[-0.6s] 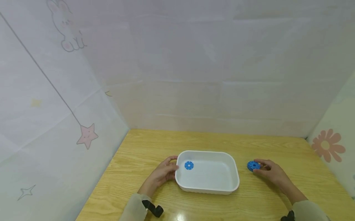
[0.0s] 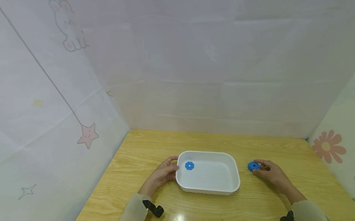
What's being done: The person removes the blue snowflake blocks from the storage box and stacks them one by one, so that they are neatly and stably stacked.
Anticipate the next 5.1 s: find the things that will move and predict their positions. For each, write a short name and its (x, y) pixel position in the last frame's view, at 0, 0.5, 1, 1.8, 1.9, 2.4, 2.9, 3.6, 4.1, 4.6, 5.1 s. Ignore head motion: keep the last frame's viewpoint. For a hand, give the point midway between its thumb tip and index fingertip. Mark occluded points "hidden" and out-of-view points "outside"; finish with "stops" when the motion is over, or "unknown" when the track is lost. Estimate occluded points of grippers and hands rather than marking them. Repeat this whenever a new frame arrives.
right hand: (249, 166) (248, 166) (250, 163) (221, 152) (217, 153) (201, 156) (192, 159) (186, 164) (185, 166) (185, 168) (186, 169)

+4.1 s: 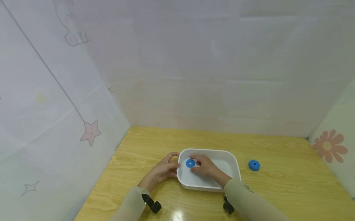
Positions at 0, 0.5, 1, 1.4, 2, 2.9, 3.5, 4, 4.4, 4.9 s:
blue snowflake block: (190, 163) (191, 164) (192, 166) (194, 167) (194, 164) (232, 159) (252, 158) (258, 160) (257, 163) (256, 163)
right hand: (186, 164) (186, 165) (187, 167) (187, 168) (188, 166) (227, 161) (247, 159) (252, 160) (251, 163) (250, 164)

